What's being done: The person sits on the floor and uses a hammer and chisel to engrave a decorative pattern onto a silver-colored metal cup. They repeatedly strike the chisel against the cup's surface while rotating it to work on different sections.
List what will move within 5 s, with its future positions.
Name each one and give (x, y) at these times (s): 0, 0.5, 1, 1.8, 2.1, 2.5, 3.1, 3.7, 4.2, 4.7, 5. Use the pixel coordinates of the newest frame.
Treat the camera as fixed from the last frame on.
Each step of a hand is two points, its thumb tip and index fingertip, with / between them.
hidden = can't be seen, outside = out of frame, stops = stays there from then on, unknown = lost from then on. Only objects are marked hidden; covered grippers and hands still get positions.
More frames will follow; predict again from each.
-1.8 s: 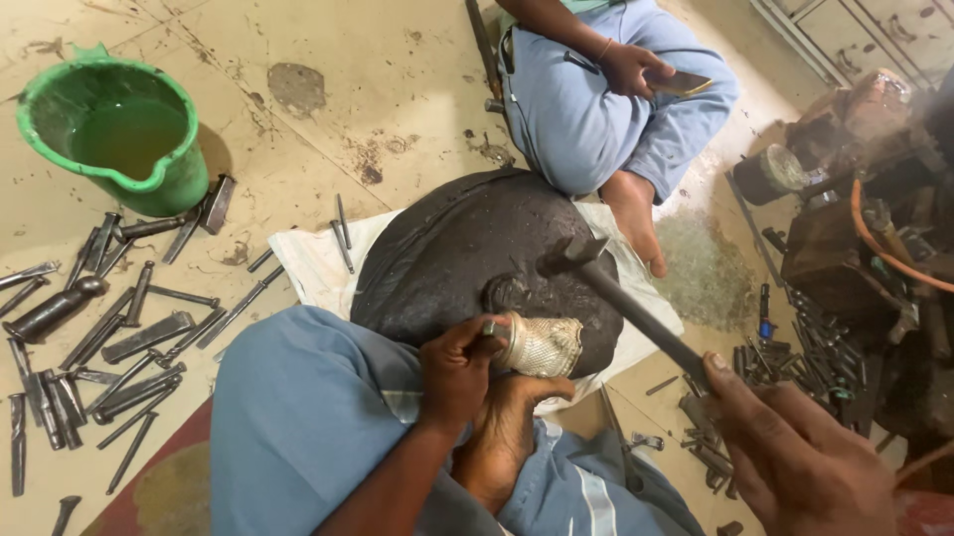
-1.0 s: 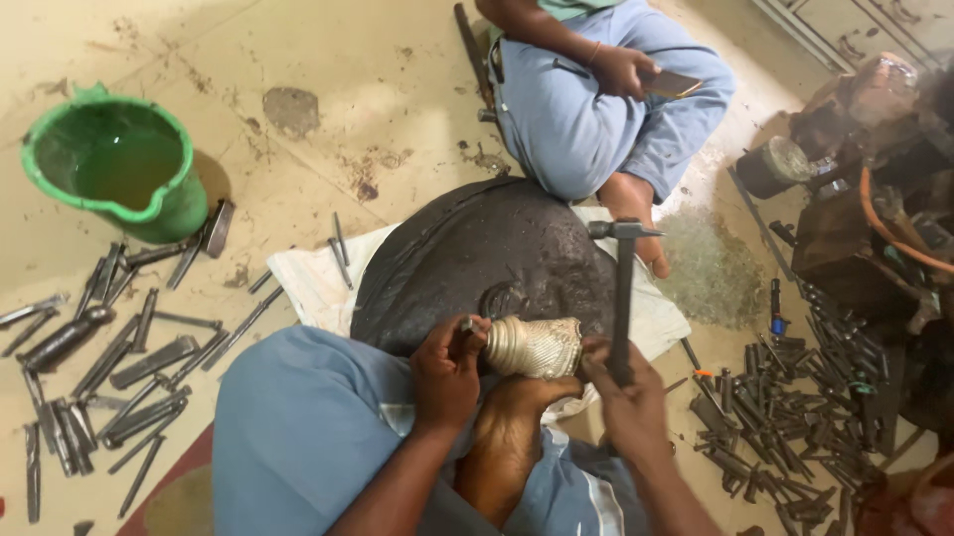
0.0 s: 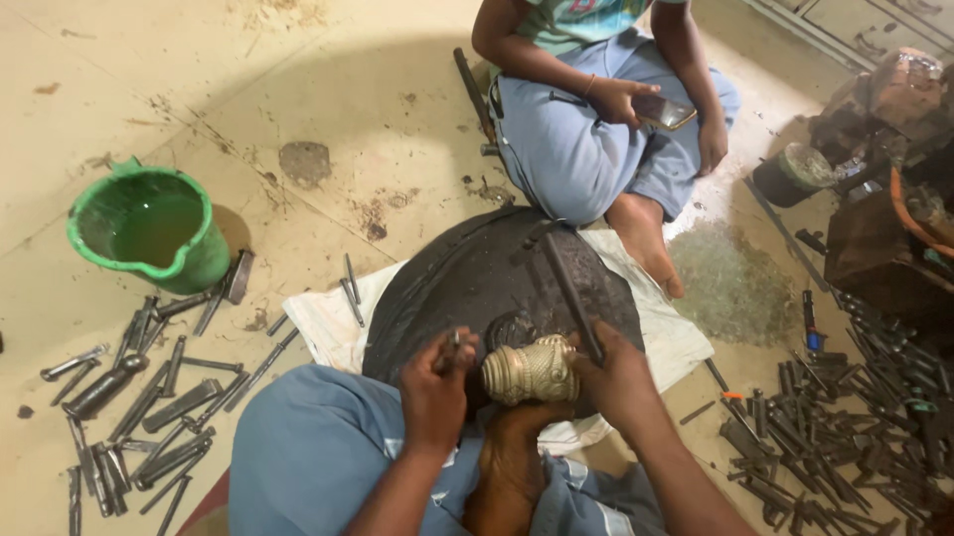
steel hammer with dark handle: (569, 292) (557, 287) (568, 221) (580, 303) (579, 315) (557, 378) (652, 407) (608, 440) (580, 397) (631, 415) (621, 407)
embossed silver cup: (531, 372) (539, 365) (560, 356) (573, 365) (558, 362) (547, 353) (531, 360) stops
small narrow steel chisel: (452, 344) (486, 338) (510, 327) (528, 344) (518, 354) (492, 365) (449, 374) (513, 323) (516, 333) (516, 341) (517, 344)
left hand: (471, 349)/(469, 334) (503, 345)/(502, 335) (523, 331)/(523, 326) (538, 350)/(540, 342) (526, 356)/(526, 345) (513, 355)/(513, 344) (465, 385)/(462, 366) (508, 336)/(515, 331) (508, 345)/(514, 339) stops
right hand: (572, 353)/(580, 336) (633, 369)/(616, 313) (677, 327)/(613, 258) (687, 396)/(638, 323) (688, 428)/(645, 354) (683, 433)/(637, 385) (667, 490)/(683, 438) (604, 496)/(612, 471) (593, 470)/(599, 413) (620, 472)/(644, 429) (609, 478)/(628, 433)

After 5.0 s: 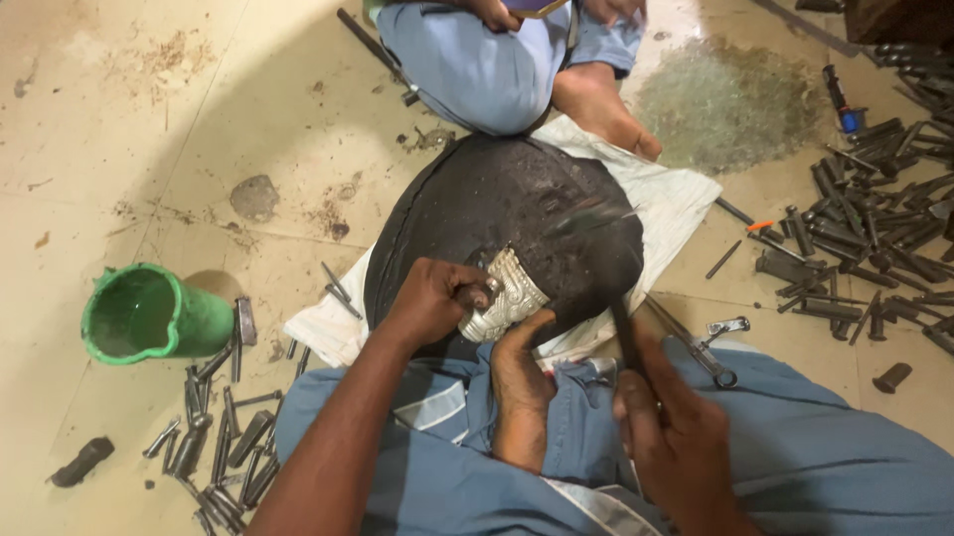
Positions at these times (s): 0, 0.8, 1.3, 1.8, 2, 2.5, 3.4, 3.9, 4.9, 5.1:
steel hammer with dark handle: (617, 305) (584, 262) (459, 226) (546, 245) (543, 274) (541, 258) (510, 297) (530, 300) (595, 307) (610, 331)
embossed silver cup: (504, 298) (504, 298) (489, 292) stops
small narrow steel chisel: (490, 286) (465, 287) (445, 292) (444, 291) (452, 292) (453, 303) (461, 307) (463, 309) (399, 306) (374, 319)
left hand: (482, 293)/(489, 276) (476, 290)/(476, 276) (467, 301)/(463, 289) (461, 297)/(463, 286) (471, 302)/(472, 290) (468, 305)/(470, 295) (470, 313)/(469, 302) (470, 313)/(468, 302) (418, 313)/(412, 305) (386, 323)/(373, 320)
right hand: (625, 383)/(635, 329) (561, 312)/(564, 277) (497, 268)/(502, 249) (583, 308)/(575, 275) (588, 341)/(579, 287) (594, 358)/(565, 279) (601, 386)/(561, 316) (605, 397)/(567, 324) (638, 381)/(636, 333) (641, 380)/(626, 356)

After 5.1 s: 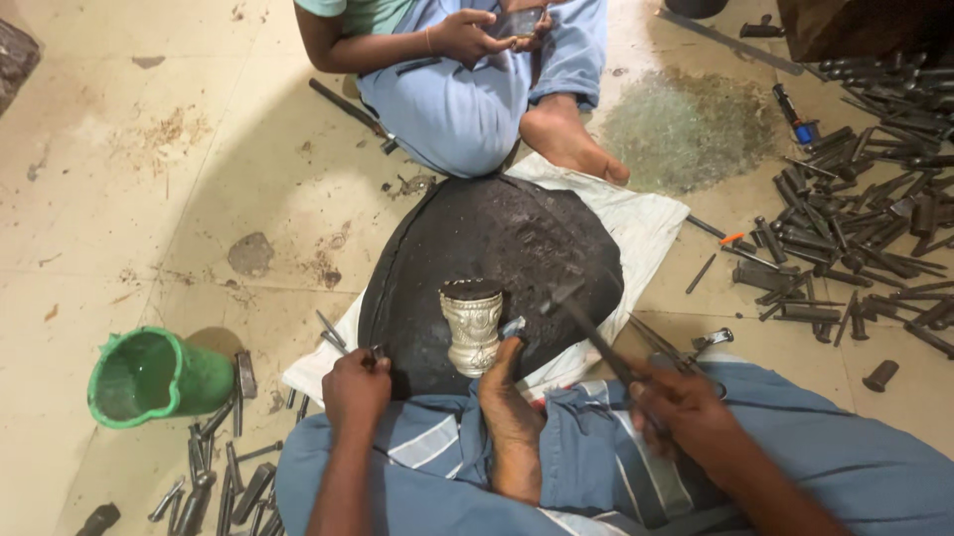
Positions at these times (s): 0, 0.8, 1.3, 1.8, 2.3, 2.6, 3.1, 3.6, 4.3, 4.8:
steel hammer with dark handle: (602, 347) (608, 381) (608, 376) (604, 367) (604, 366) (593, 355) (597, 349) (603, 356) (603, 347) (603, 347)
embossed silver cup: (473, 328) (473, 334) (458, 349) (452, 355) (462, 353) (445, 382) (533, 448) (537, 465) (504, 458) (490, 351)
small narrow steel chisel: (373, 356) (354, 363) stops
left hand: (386, 360)/(374, 358) (468, 303)/(461, 284) (418, 343)/(408, 305) (417, 355)/(391, 329) (460, 392)/(436, 323) (476, 402)/(439, 341) (544, 369)/(507, 304) (547, 371)/(506, 306) (526, 421)/(475, 353) (510, 365)/(459, 307)
right hand: (636, 392)/(620, 370) (625, 390)/(610, 373) (622, 383)/(605, 375) (617, 368)/(601, 372) (613, 361)/(592, 363) (611, 353)/(597, 352) (619, 356)/(613, 345) (619, 358)/(608, 347) (641, 356)/(660, 320) (540, 357)/(522, 307)

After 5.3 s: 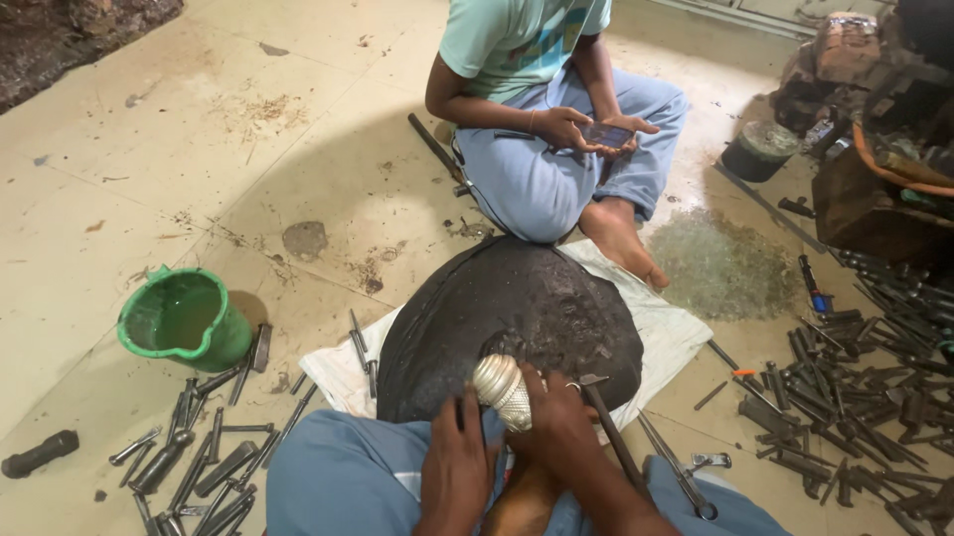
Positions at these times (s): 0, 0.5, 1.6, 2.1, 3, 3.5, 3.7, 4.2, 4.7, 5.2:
steel hammer with dark handle: (617, 439) (617, 439) (628, 444) (634, 452) (632, 422) (622, 400) (618, 398) (620, 411) (625, 423) (620, 454)
embossed silver cup: (505, 392) (502, 397) (520, 401) (520, 399) (530, 397) (511, 396) stops
thick flat steel chisel: (262, 347) (262, 347) (262, 347) (262, 347) (262, 347) (262, 347) (262, 347) (262, 347) (262, 347) (283, 337)
left hand: (495, 435)/(469, 385) (492, 426)/(454, 360) (528, 432)/(503, 366) (532, 432)/(506, 363) (541, 432)/(521, 372) (494, 464)/(485, 460) (500, 478)/(496, 480) (357, 366)/(349, 355) (348, 351)/(351, 359) (297, 342)/(278, 341)
right hand: (509, 443)/(522, 362) (520, 433)/(513, 359) (529, 442)/(571, 418) (526, 430)/(568, 407) (548, 412)/(589, 395) (547, 405)/(587, 390) (546, 399)/(586, 383) (538, 402)/(580, 386) (543, 411)/(582, 393) (505, 432)/(535, 399)

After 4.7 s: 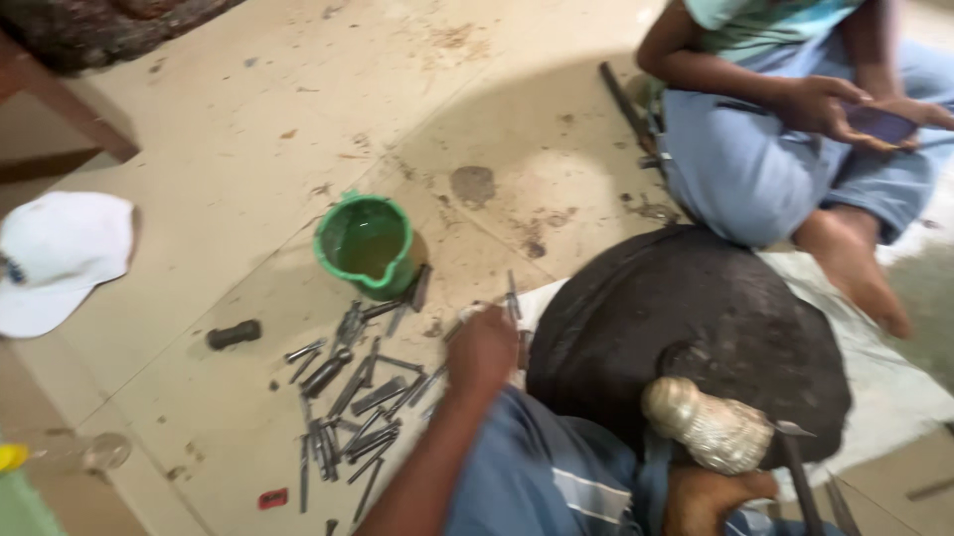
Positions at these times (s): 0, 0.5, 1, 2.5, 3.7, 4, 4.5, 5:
steel hammer with dark handle: (799, 479) (787, 516) (797, 517) outside (873, 322) (869, 345) (806, 389) outside
thick flat steel chisel: (422, 286) (435, 280) (516, 278) (701, 349) (709, 358) (714, 355) (708, 362) (712, 369)
left hand: (505, 313)/(503, 320) (446, 287)/(427, 281) (536, 299)/(525, 287) (714, 376)/(696, 365) (719, 382)/(700, 361) (721, 382)/(703, 361) (717, 385)/(703, 364) (719, 392)/(704, 372)
right hand: (685, 428)/(739, 424) (641, 439)/(683, 414) (745, 527)/(787, 495) outside outside/(946, 370) outside (950, 527)/(952, 448) outside

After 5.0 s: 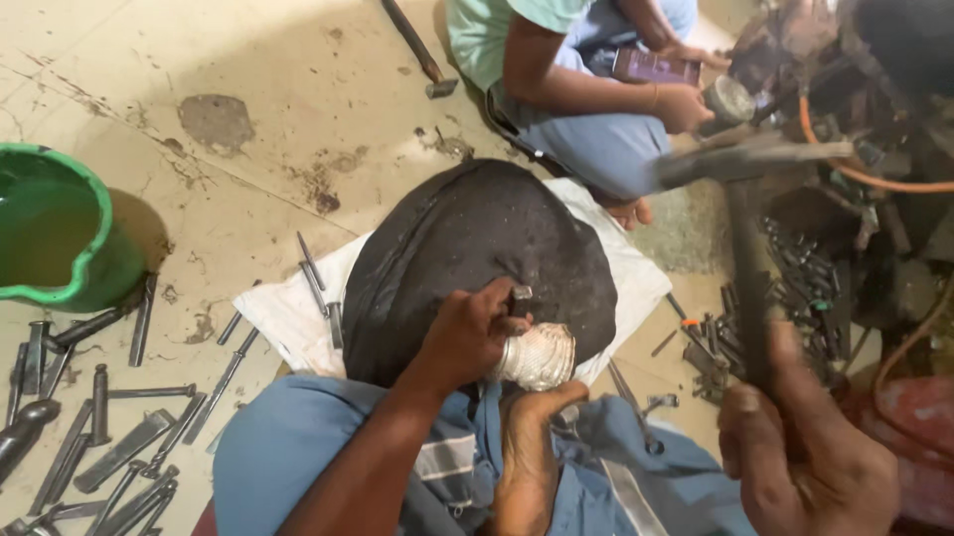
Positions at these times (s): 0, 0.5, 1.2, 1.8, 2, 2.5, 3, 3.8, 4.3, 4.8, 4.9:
steel hammer with dark handle: (748, 268) (616, 340) (698, 354) (573, 278) (569, 248) (541, 239) (590, 219) (577, 55) (561, 256) (604, 275) (612, 279)
embossed silver cup: (534, 357) (534, 357) (534, 357) (522, 351) (528, 342) (525, 338) (534, 338) stops
thick flat steel chisel: (520, 301) (520, 312) (450, 271) (462, 287) (456, 283) (441, 274) (474, 276) (494, 277) (500, 280) (498, 285) (502, 288)
left hand: (528, 320)/(513, 304) (529, 330)/(517, 309) (473, 290)/(471, 287) (476, 299)/(465, 298) (476, 296)/(465, 299) (463, 284)/(453, 274) (495, 285)/(488, 278) (510, 292)/(491, 277) (511, 298)/(499, 286) (510, 302)/(502, 288) (509, 305)/(500, 295)
right hand: (714, 391)/(725, 340) (675, 434)/(675, 374) (652, 426)/(663, 395) (565, 343)/(565, 329) (566, 309)/(567, 304) (555, 283)/(573, 286) (637, 291)/(636, 278) (646, 191)/(621, 130) (658, 275)/(637, 248) (728, 327)/(710, 283) (722, 342)/(706, 288)

